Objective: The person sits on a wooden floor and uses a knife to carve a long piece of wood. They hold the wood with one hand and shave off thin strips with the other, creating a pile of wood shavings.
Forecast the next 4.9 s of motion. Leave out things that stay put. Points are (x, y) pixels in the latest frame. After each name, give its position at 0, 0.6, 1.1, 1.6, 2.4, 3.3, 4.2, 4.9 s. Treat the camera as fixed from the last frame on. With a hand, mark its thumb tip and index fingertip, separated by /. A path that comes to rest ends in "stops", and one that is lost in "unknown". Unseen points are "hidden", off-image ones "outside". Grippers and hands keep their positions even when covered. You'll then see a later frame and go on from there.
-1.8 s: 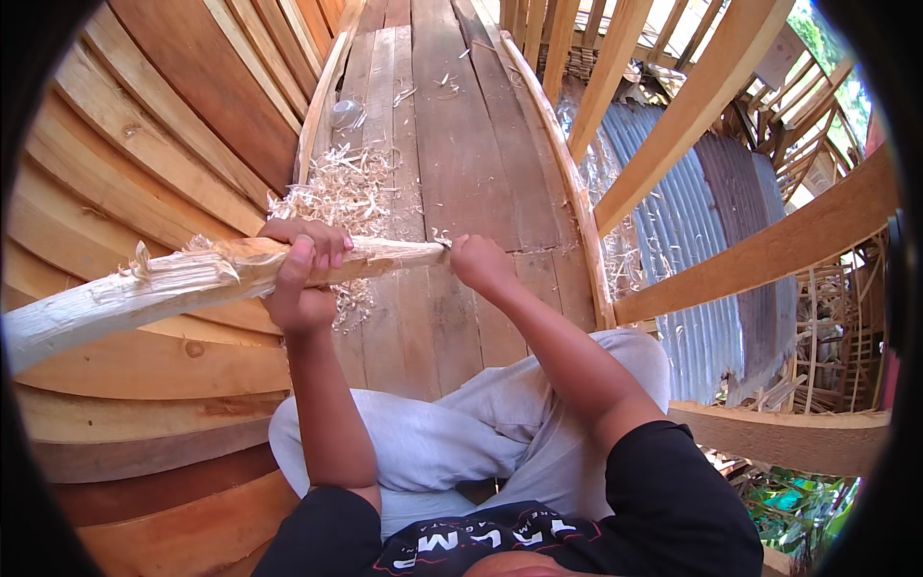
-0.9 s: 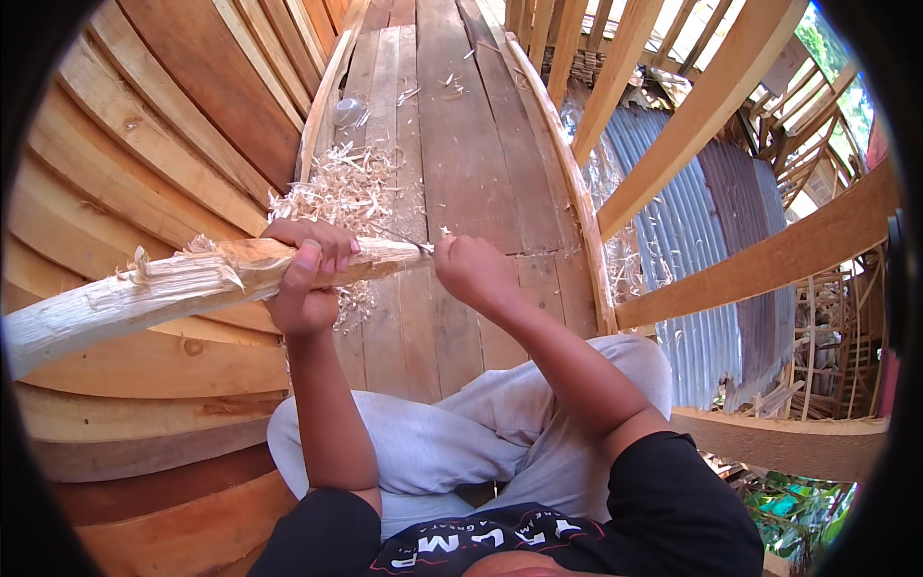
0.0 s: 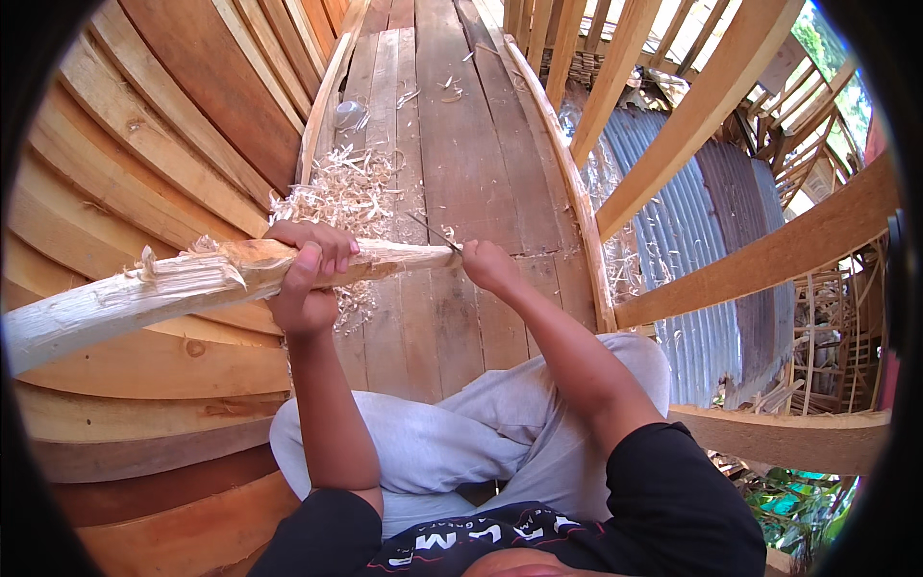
carving knife: (454, 248) (425, 255) (455, 249) (421, 258) (455, 252) (444, 256) (475, 260) (434, 257)
left hand: (308, 252)/(311, 253) (320, 262)/(316, 260) (307, 258)/(308, 257) (304, 267)/(305, 266) (301, 259)/(303, 258) (304, 268)/(303, 265) (289, 232)/(296, 237) (293, 239)/(297, 245)
right hand: (469, 240)/(471, 260) (449, 248)/(455, 270) (472, 243)/(476, 262) (441, 244)/(449, 271) (466, 248)/(471, 267) (463, 250)/(472, 269) (471, 249)/(476, 271) (454, 253)/(455, 266)

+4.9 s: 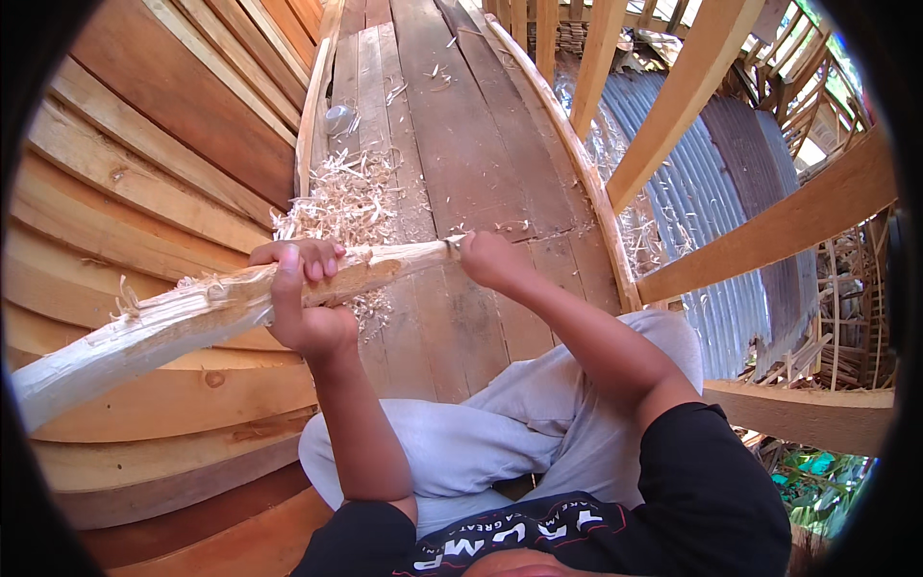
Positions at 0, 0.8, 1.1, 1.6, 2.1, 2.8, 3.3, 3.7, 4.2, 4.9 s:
long pale wooden stick: (242, 299) (248, 287) (243, 292) (222, 301) (174, 353) (152, 374) (144, 383) (145, 382) (146, 379) (141, 388)
carving knife: (451, 245) (477, 234) (468, 238) (505, 227) (537, 218) (494, 240) (497, 238) (525, 217) (504, 242) (519, 270)
left hand: (289, 254)/(295, 259) (297, 264)/(299, 262) (291, 266)/(295, 265) (258, 272)/(267, 271) (183, 318)/(195, 317) (161, 337)/(175, 336) (153, 346)/(162, 340) (154, 346)/(165, 343) (153, 341)/(164, 334) (143, 354)/(151, 341)
right hand: (472, 240)/(474, 252) (482, 232)/(487, 250) (483, 240)/(489, 254) (481, 211)/(494, 246) (538, 238)/(541, 237) (497, 264)/(503, 264) (491, 262)/(499, 260) (507, 249)/(514, 240) (500, 278)/(502, 275) (508, 310)/(511, 320)

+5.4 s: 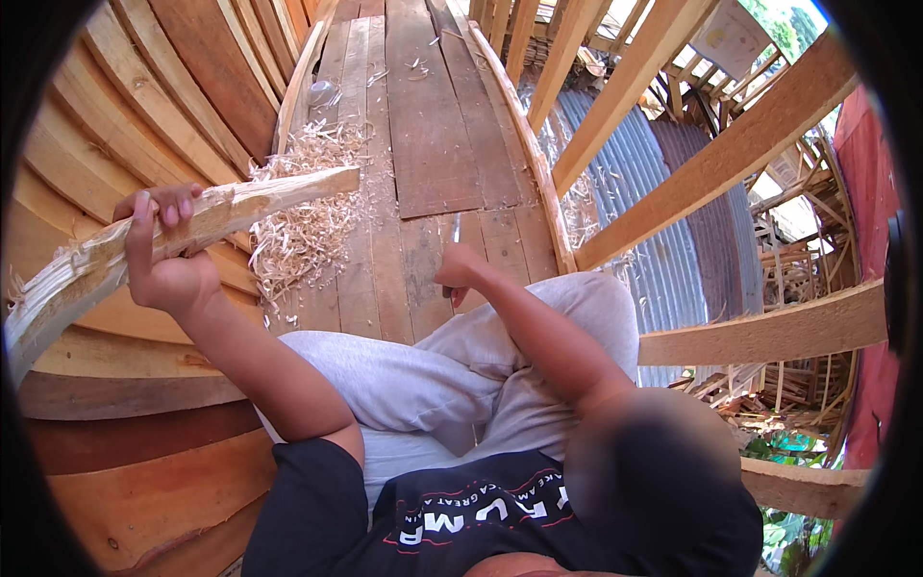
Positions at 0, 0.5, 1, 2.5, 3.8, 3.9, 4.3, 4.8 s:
long pale wooden stick: (121, 248) (105, 270) (108, 265) (109, 266) (267, 161) (258, 164) (279, 176) (272, 183)
carving knife: (454, 241) (419, 225) (411, 237) (394, 204) (408, 191) (398, 194) (379, 195) (427, 193)
left hand: (140, 208)/(148, 203) (113, 238)/(122, 233) (119, 230)/(131, 231) (118, 231)/(131, 232) (301, 135)/(302, 141) (295, 142)/(294, 152) (332, 174)/(318, 173) (324, 193)/(310, 190)
right hand: (446, 280)/(449, 289) (428, 253)/(427, 244) (417, 264)/(416, 257) (394, 224)/(394, 221) (422, 192)/(425, 224) (414, 187)/(416, 223) (415, 183)/(414, 211) (435, 191)/(437, 207)

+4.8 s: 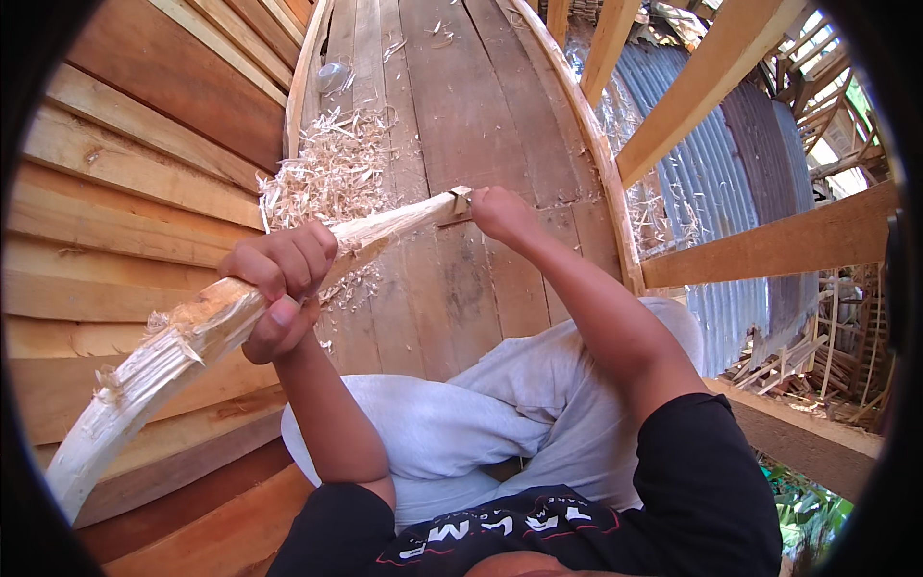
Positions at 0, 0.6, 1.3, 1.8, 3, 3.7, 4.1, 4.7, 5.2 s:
long pale wooden stick: (224, 314) (220, 323) (216, 328) (208, 288) (198, 307) (207, 304) (208, 310) (204, 297) (207, 312)
carving knife: (459, 198) (415, 210) (409, 213) (461, 195) (420, 209) (427, 206) (413, 213) (443, 202) (414, 211)
left hand: (291, 309)/(276, 299) (286, 324)/(275, 312) (283, 322)/(272, 310) (259, 278)/(249, 221) (253, 287)/(255, 272) (264, 287)/(265, 275) (267, 294)/(268, 279) (261, 278)/(262, 266) (264, 284)/(265, 269)
right hand: (467, 197)/(472, 212) (446, 200)/(452, 218) (446, 198)/(454, 218) (467, 191)/(473, 208) (437, 197)/(449, 222) (444, 192)/(459, 220) (435, 198)/(451, 224) (457, 191)/(467, 216) (453, 197)/(461, 212)

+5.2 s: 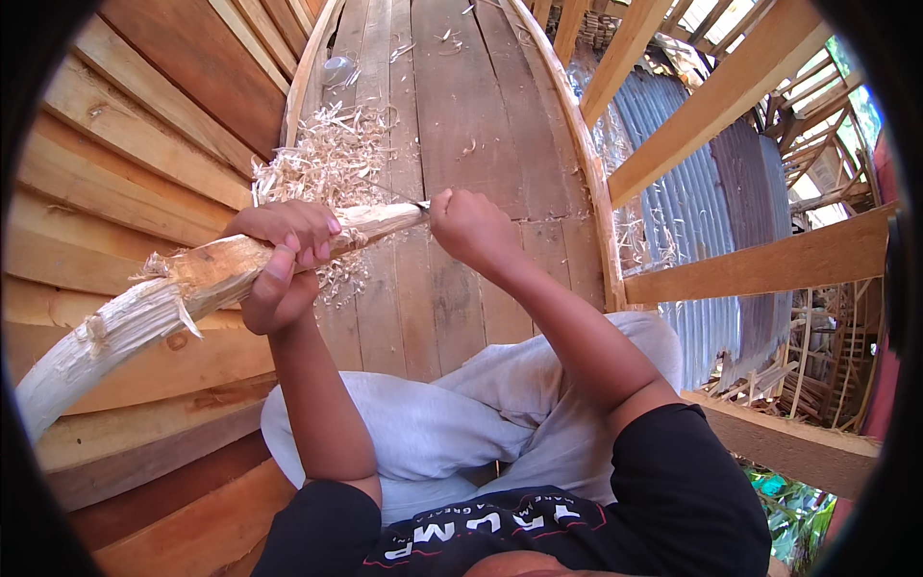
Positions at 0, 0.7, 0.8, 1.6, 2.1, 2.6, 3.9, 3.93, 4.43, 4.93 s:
long pale wooden stick: (213, 274) (207, 256) (204, 249) (150, 301) (133, 304) (121, 325) (114, 334) stops
carving knife: (421, 206) (415, 203) (476, 197) (519, 173) (528, 191) (530, 218) (426, 291) (428, 283) (470, 226) (488, 234)
left hand: (282, 252)/(285, 236) (269, 234)/(271, 220) (272, 231)/(275, 219) (177, 279)/(181, 258) (162, 279)/(165, 259) (144, 299)/(150, 273) (137, 303)/(144, 278) stops
right hand: (462, 198)/(466, 214) (454, 201)/(457, 217) (486, 207)/(490, 219) (523, 180)/(529, 187) (523, 213)/(532, 206) (501, 254)/(501, 252) (447, 304)/(443, 300) (452, 298)/(444, 291) (484, 239)/(474, 229) (495, 233)/(485, 221)

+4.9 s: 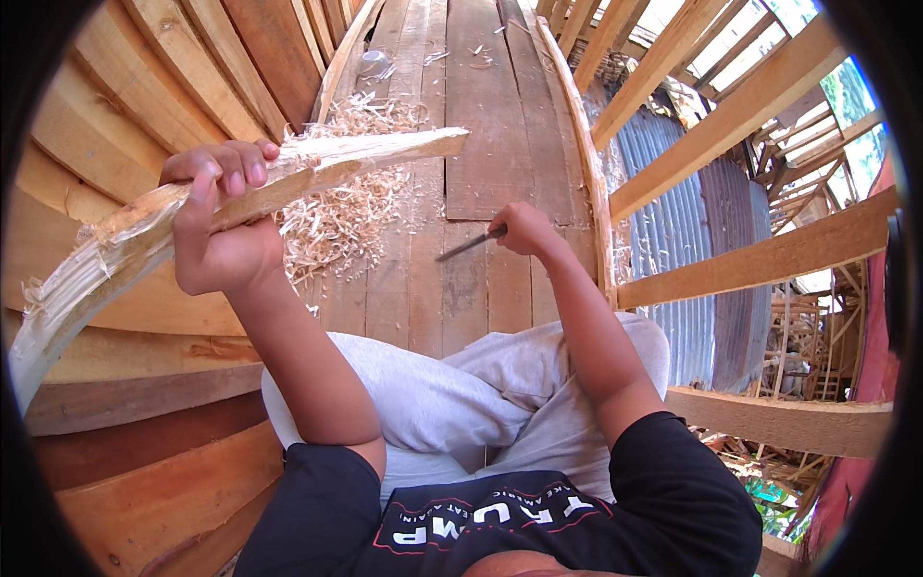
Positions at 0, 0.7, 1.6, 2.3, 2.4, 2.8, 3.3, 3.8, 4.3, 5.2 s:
long pale wooden stick: (156, 221) (157, 219) (160, 216) (302, 132) (307, 126) (317, 155) (319, 171) (318, 188) (316, 193) (309, 187)
carving knife: (493, 234) (463, 233) (444, 241) (470, 191) (476, 194) (480, 192) (469, 193) (478, 189) (460, 197) (471, 193)
left hand: (198, 194)/(210, 175) (197, 191)/(211, 177) (204, 186)/(217, 173) (360, 120)/(365, 96) (368, 125)/(370, 109) (376, 147)/(364, 151) (389, 173)/(372, 170) (390, 206)/(376, 200) (390, 216)/(375, 208) (380, 205)/(369, 197)
right hand: (500, 233)/(492, 221) (473, 260)/(473, 255) (455, 263)/(453, 249) (482, 195)/(477, 222) (492, 195)/(486, 227) (499, 194)/(495, 210) (493, 187)/(495, 208) (499, 188)/(499, 208) (487, 184)/(492, 204) (495, 188)/(499, 207)

